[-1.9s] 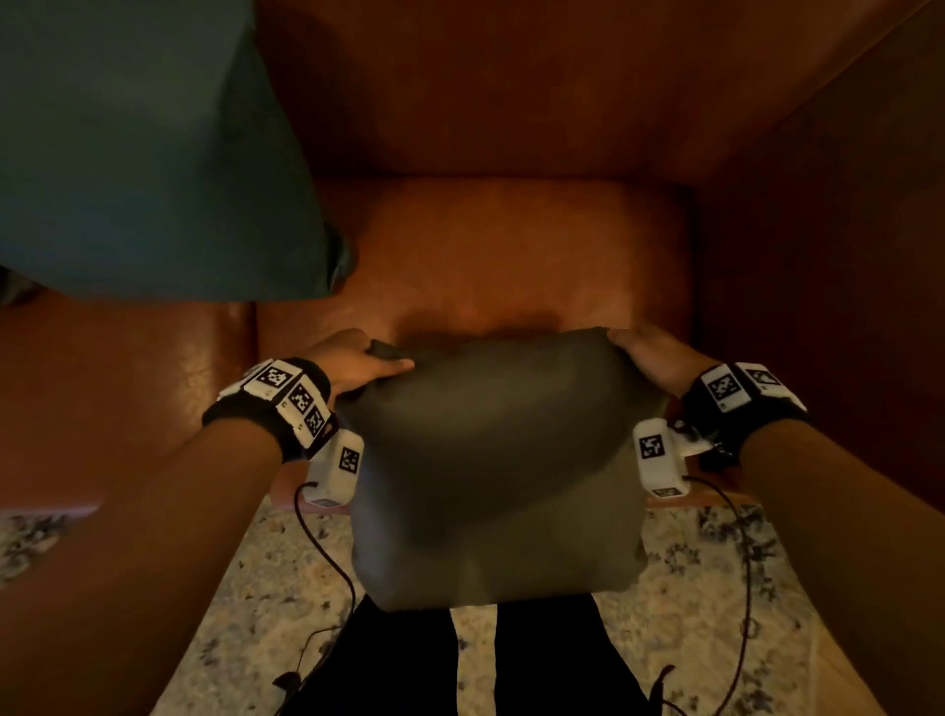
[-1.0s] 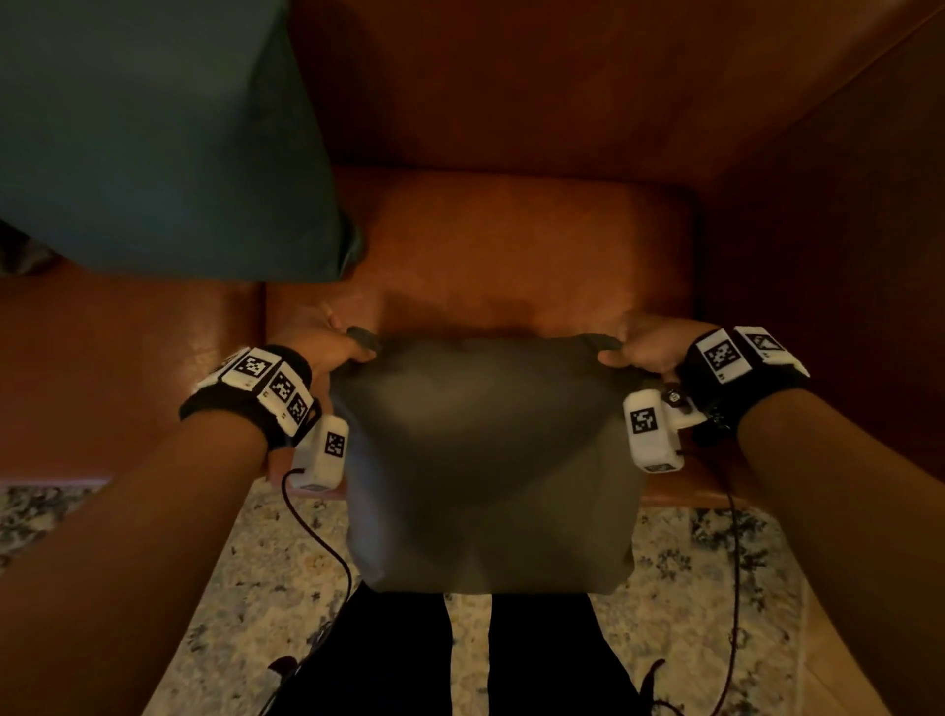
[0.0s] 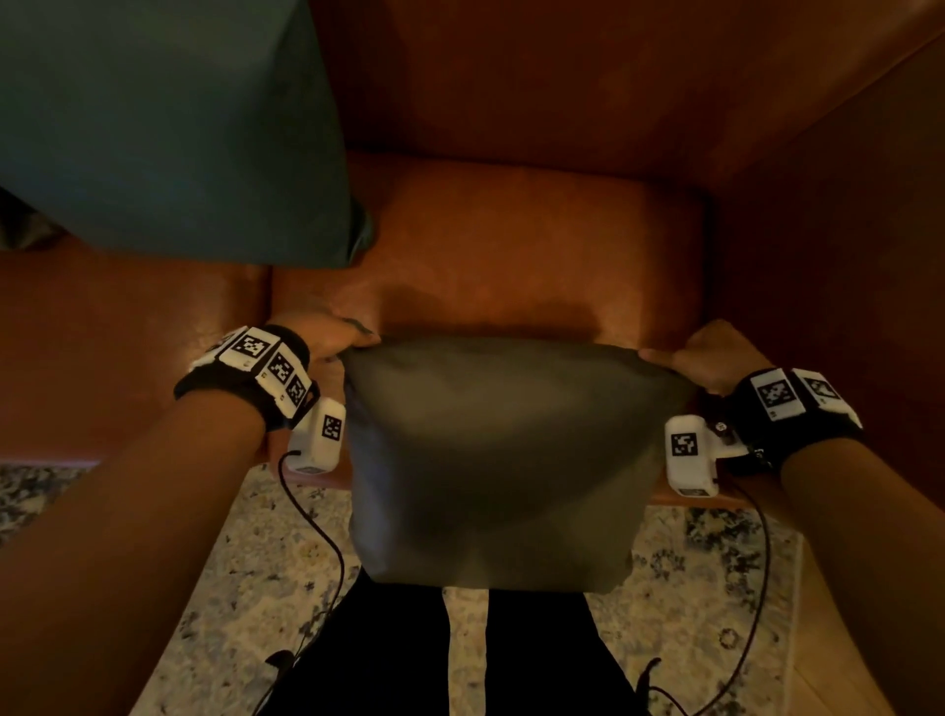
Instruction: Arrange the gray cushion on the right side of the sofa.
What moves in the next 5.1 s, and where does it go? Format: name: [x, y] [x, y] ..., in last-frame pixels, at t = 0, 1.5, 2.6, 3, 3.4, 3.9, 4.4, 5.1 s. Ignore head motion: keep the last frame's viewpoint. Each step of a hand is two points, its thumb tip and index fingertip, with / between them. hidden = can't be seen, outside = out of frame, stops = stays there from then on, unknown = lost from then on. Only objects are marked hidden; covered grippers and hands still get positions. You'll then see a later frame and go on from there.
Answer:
gray cushion: [503, 458] [531, 341] [520, 307] [520, 314] [520, 306] [519, 315] [518, 311] [515, 319]
left hand: [383, 340]/[351, 328] [410, 275]/[394, 277] [378, 367]/[396, 357] [352, 392]/[376, 389] [369, 406]/[380, 400] [362, 413]/[358, 440] [352, 416]/[371, 417] [348, 441]/[356, 439]
right hand: [627, 357]/[678, 348] [671, 296]/[654, 298] [643, 393]/[619, 395] [662, 410]/[627, 409] [637, 418]/[629, 413] [664, 419]/[651, 442] [630, 437]/[656, 416] [635, 443]/[636, 438]

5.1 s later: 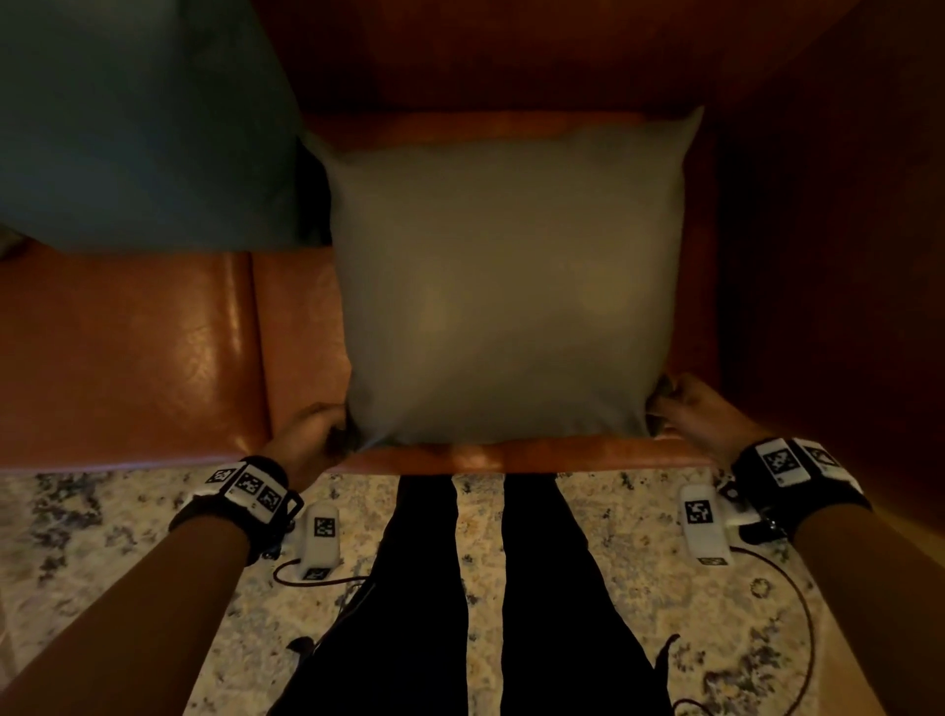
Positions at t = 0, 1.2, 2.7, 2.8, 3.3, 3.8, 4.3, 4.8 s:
gray cushion: [506, 285] [506, 281] [515, 287] [514, 287] [534, 364] stops
left hand: [344, 429]/[351, 427] [349, 435]/[351, 439] [335, 403]/[346, 414] [327, 365]/[345, 378] [380, 367]/[376, 387] [497, 330]/[495, 254] [413, 283]/[383, 227] [386, 285]/[335, 240]
right hand: [647, 408]/[647, 404] [649, 378]/[662, 362] [658, 410]/[661, 413] [688, 345]/[668, 367] [676, 373]/[710, 358] [584, 349]/[612, 297] [584, 333]/[611, 283] [586, 324]/[605, 276]

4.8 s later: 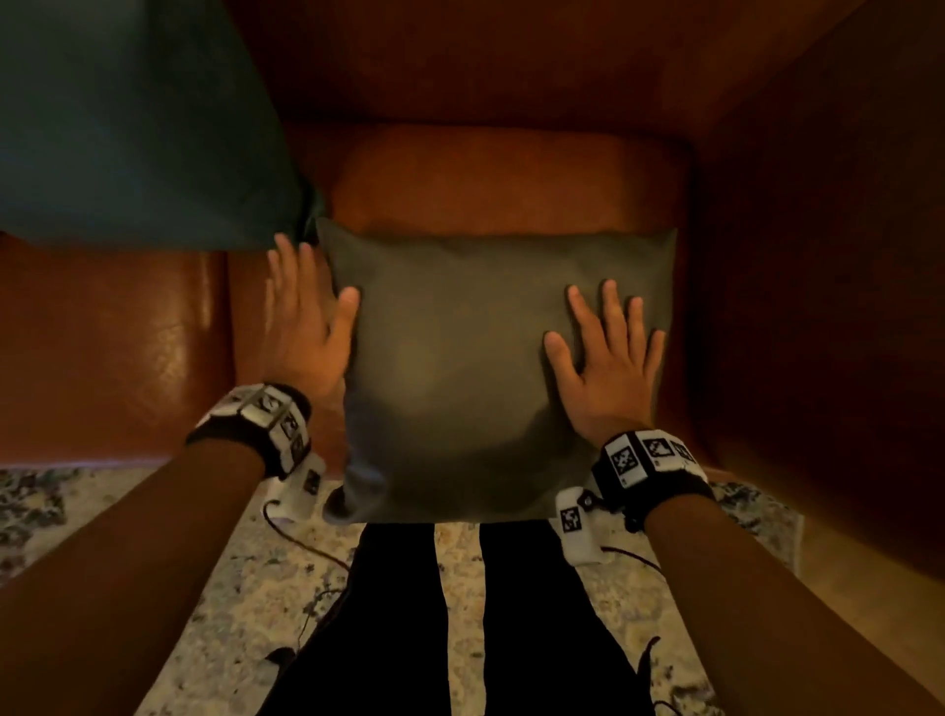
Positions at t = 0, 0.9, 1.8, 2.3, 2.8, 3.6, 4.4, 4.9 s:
gray cushion: [496, 372] [504, 365] [490, 378] [490, 384] [496, 382] [506, 391] [525, 304] [485, 387]
left hand: [354, 292]/[307, 245] [518, 347]/[492, 278] [519, 343]/[499, 276] [398, 326]/[367, 267] [368, 494]/[318, 454] [378, 398]/[331, 355] [194, 348]/[308, 298] [355, 386]/[310, 347]
right hand: [550, 339]/[571, 292] [643, 251]/[670, 220] [655, 498]/[698, 488] [482, 414]/[506, 355] [492, 413]/[517, 357] [616, 370]/[667, 340] [841, 368]/[734, 340] [615, 402]/[624, 384]

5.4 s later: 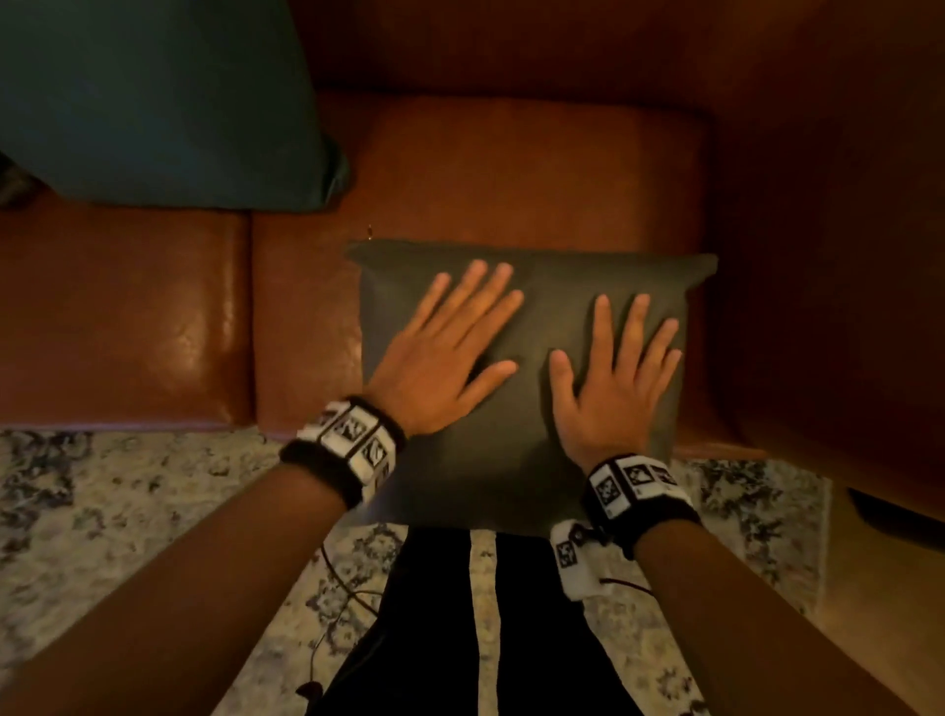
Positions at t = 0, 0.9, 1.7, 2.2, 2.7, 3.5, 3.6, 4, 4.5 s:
left hand: [504, 365]/[504, 294] [536, 365]/[514, 289] [531, 352]/[514, 283] [530, 343]/[514, 276] [507, 335]/[497, 273] [445, 462]/[399, 401] [427, 483]/[378, 425] [414, 513]/[355, 430] [406, 527]/[375, 472]
right hand: [561, 356]/[608, 307] [580, 308]/[599, 264] [628, 297]/[671, 268] [657, 471]/[708, 439] [553, 402]/[589, 341] [518, 411]/[543, 353] [524, 413]/[546, 353] [575, 420]/[590, 358] [698, 475]/[652, 463]

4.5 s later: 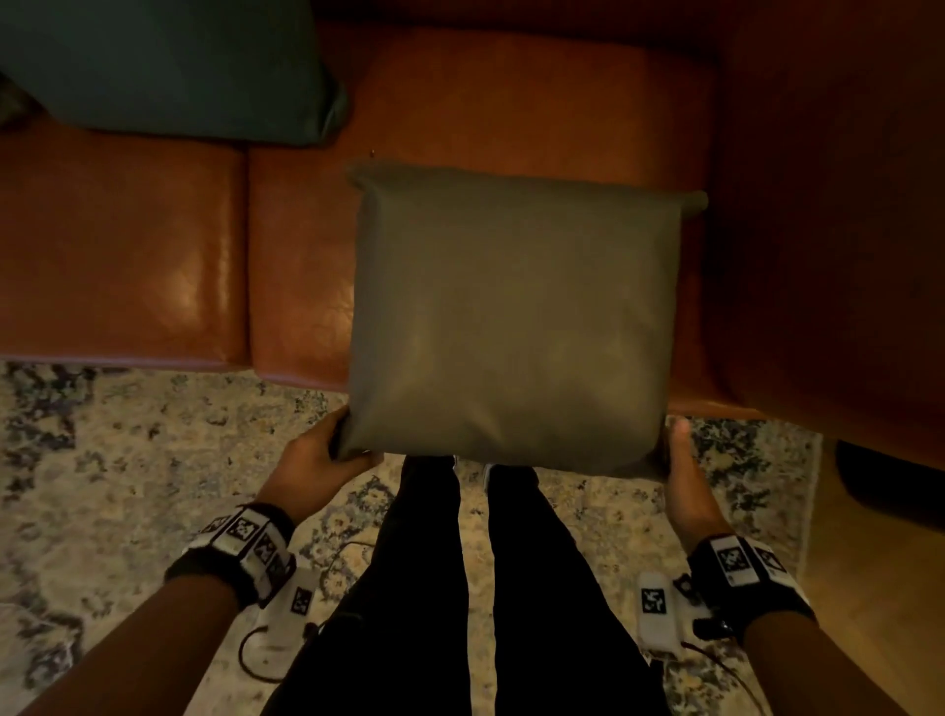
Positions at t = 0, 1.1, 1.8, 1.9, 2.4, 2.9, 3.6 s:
gray cushion: [514, 319] [501, 60] outside outside outside outside outside
left hand: [390, 455]/[363, 407] [409, 108]/[322, 7] outside outside outside outside outside
right hand: [678, 411]/[637, 408] [607, 115]/[724, 44] outside outside outside outside outside

